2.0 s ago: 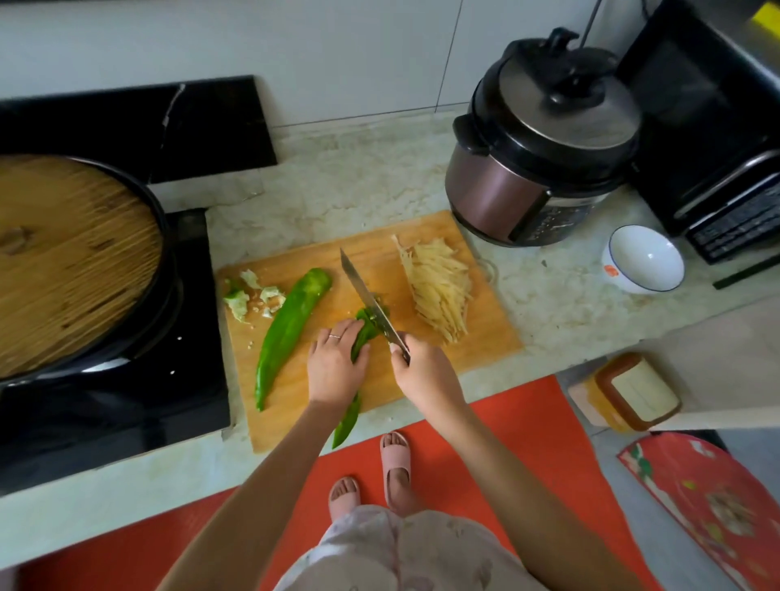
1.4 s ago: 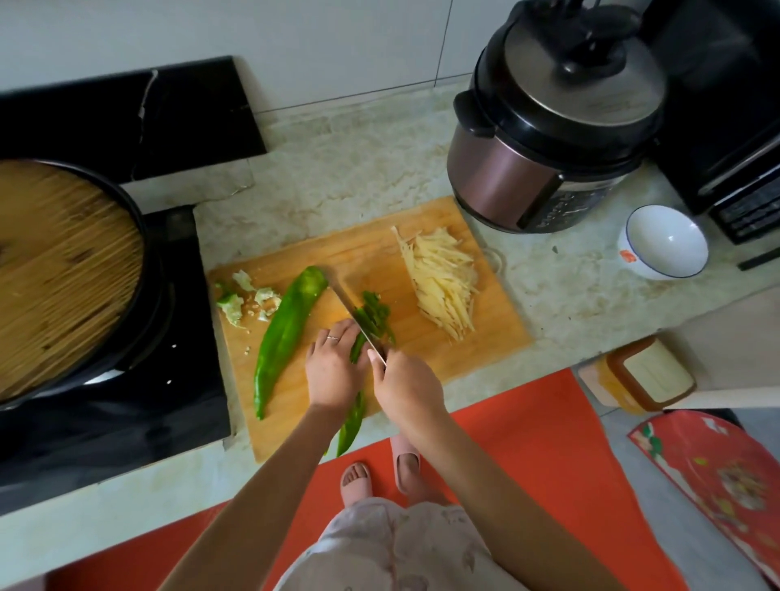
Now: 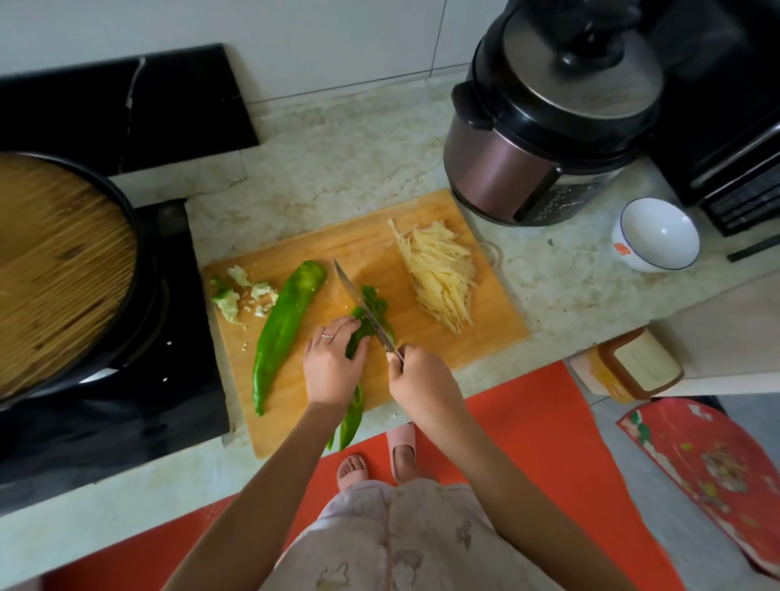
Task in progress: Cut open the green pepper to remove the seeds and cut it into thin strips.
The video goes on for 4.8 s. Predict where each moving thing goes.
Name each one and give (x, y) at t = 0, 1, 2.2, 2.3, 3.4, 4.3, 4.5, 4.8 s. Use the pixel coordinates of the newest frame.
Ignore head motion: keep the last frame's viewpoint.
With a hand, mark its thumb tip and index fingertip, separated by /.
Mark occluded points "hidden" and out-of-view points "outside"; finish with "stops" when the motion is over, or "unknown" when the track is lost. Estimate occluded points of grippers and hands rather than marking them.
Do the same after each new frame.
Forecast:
kitchen knife with black handle: (379, 327) (368, 332) (378, 337) (378, 338) (360, 316) (366, 317) (374, 296) (377, 310)
split, deseeded green pepper: (353, 378) (352, 382) (350, 368) (350, 369) (348, 360) (341, 352) (348, 357) (349, 356)
left hand: (362, 336)/(357, 328) (362, 337)/(359, 331) (364, 345)/(357, 337) (364, 345)/(357, 338) (358, 347)/(356, 339) (350, 362)/(354, 342) (356, 365)/(359, 337) (359, 356)/(356, 340)
right hand: (392, 349)/(399, 363) (384, 357)/(387, 337) (392, 358)/(391, 364) (392, 359)/(392, 365) (368, 341)/(374, 344) (369, 349)/(372, 344) (368, 316)/(375, 314) (391, 335)/(393, 318)

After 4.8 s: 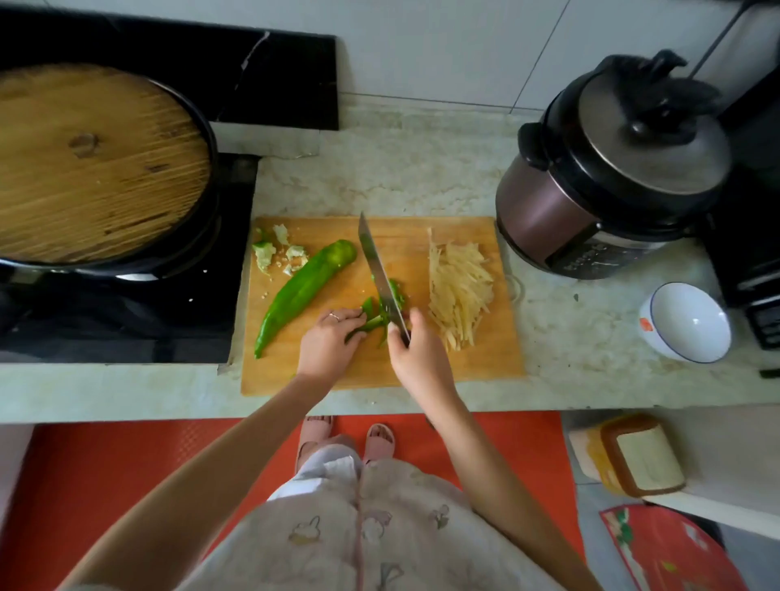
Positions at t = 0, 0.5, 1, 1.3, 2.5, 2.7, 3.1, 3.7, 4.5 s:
kitchen knife with black handle: (388, 296) (378, 339) (377, 319) (377, 321) (365, 331) (368, 326) (377, 306) (369, 331) (367, 318)
split, deseeded green pepper: (351, 334) (333, 340) stops
right hand: (392, 322)/(400, 310) (381, 352)/(384, 350) (380, 345)/(384, 356) (381, 347)/(382, 358) (370, 354)/(373, 356) (368, 352)/(373, 353) (376, 325)/(380, 336) (374, 358)/(376, 369) (365, 340)/(371, 340)

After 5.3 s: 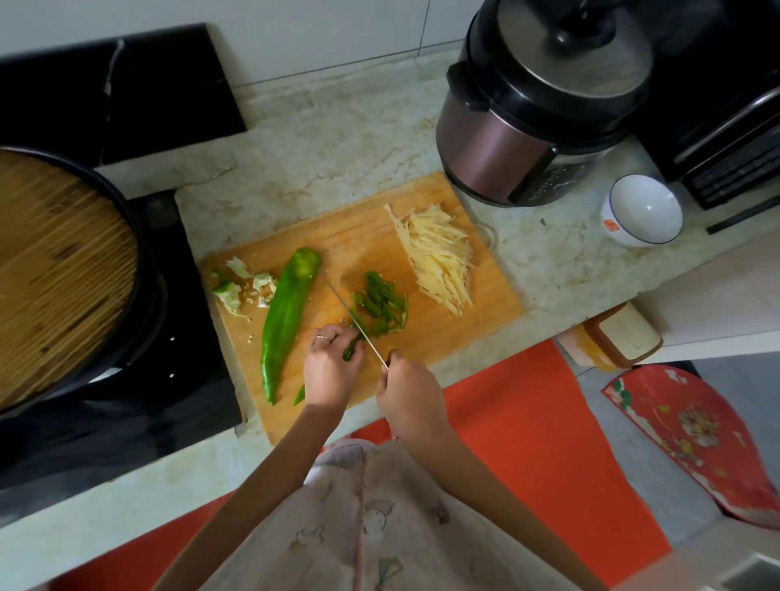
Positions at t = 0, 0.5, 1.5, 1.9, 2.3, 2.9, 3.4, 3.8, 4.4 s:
kitchen knife with black handle: (368, 340) (369, 340) (369, 346) (363, 348) (371, 315) (356, 329) (361, 335) (357, 320) (367, 341)
left hand: (353, 345)/(354, 335) (354, 349)/(354, 336) (350, 349)/(350, 344) (350, 347)/(350, 344) (353, 346)/(351, 341) (350, 347)/(349, 343) (351, 350)/(345, 350) (348, 350)/(344, 348) (346, 353)/(346, 339)
right hand: (384, 364)/(388, 359) (385, 369)/(385, 360) (385, 371)/(389, 374) (376, 379)/(379, 369) (381, 349)/(385, 351) (361, 351)/(368, 348) (374, 361)/(377, 360) (365, 345)/(372, 351) (386, 373)/(389, 382)

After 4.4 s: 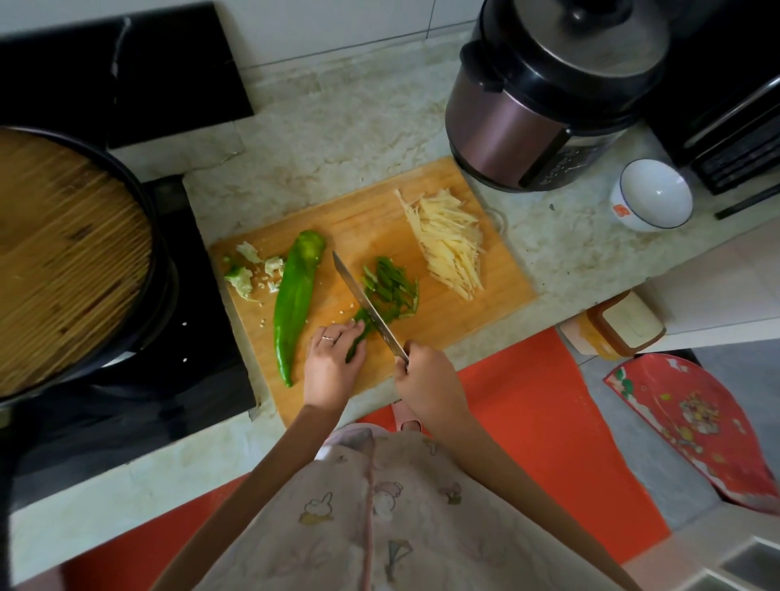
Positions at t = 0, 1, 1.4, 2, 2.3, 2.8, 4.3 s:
kitchen knife with black handle: (380, 324) (371, 327) (361, 332) (374, 315) (375, 333) (369, 315) (365, 337)
right hand: (400, 356)/(403, 365) (387, 358)/(391, 357) (386, 367)/(386, 353) (390, 348)/(393, 349) (396, 362)/(397, 357) (380, 347)/(384, 334) (376, 367)/(379, 350)

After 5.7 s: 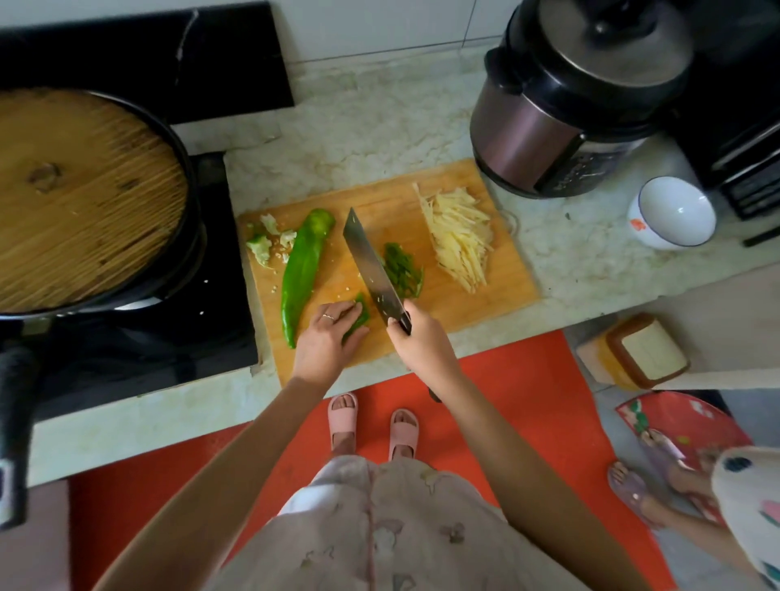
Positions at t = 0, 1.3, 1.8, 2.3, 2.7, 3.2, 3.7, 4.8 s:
kitchen knife with black handle: (385, 296) (374, 323) (370, 278) (412, 277) (423, 296) (432, 291) (452, 293) (474, 303)
left hand: (363, 328)/(355, 310) (360, 334)/(360, 317) (361, 332)/(358, 312) (370, 329)/(371, 320) (385, 371)/(394, 375) (389, 355)/(390, 365) (375, 308)/(384, 306) (391, 241)/(395, 242)
right hand: (390, 317)/(392, 315) (381, 345)/(386, 351) (387, 299)/(398, 316) (438, 298)/(436, 283) (445, 318)/(446, 302) (458, 315)/(456, 299) (473, 327)/(479, 302) (509, 324)/(516, 324)

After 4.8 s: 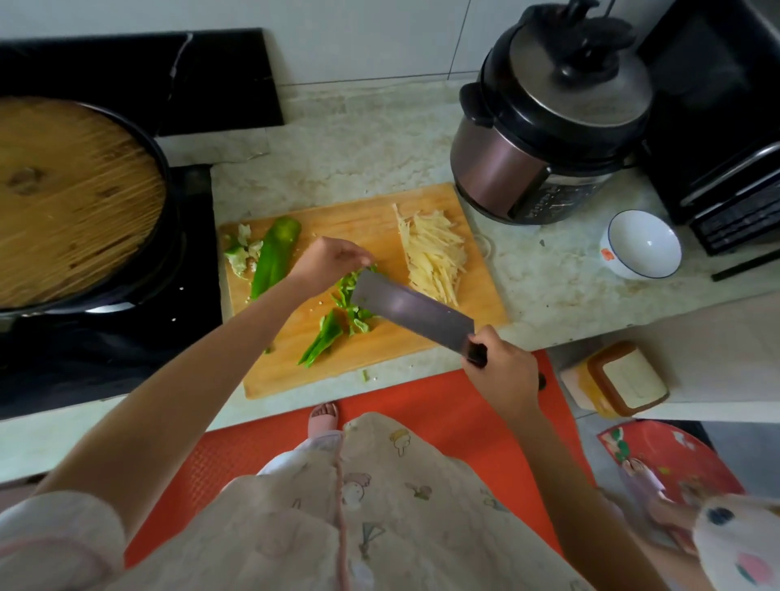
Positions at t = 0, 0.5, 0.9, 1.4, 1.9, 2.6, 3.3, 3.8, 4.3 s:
kitchen knife with black handle: (439, 323) (340, 338) (341, 344) (346, 351) (338, 351) (334, 341) (336, 345) (331, 328) (336, 337)
left hand: (363, 259)/(367, 260) (331, 350)/(330, 336) (325, 347)/(329, 343) (327, 345)/(328, 345) (333, 346)/(325, 352) (327, 349)/(326, 345) stops
right hand: (471, 346)/(478, 347) (347, 366)/(352, 348) (349, 374)/(351, 349) (359, 376)/(357, 355) (349, 375)/(353, 355) (348, 361)/(355, 354) (356, 368)/(358, 367) (345, 350)/(353, 357) (356, 367)/(364, 380)

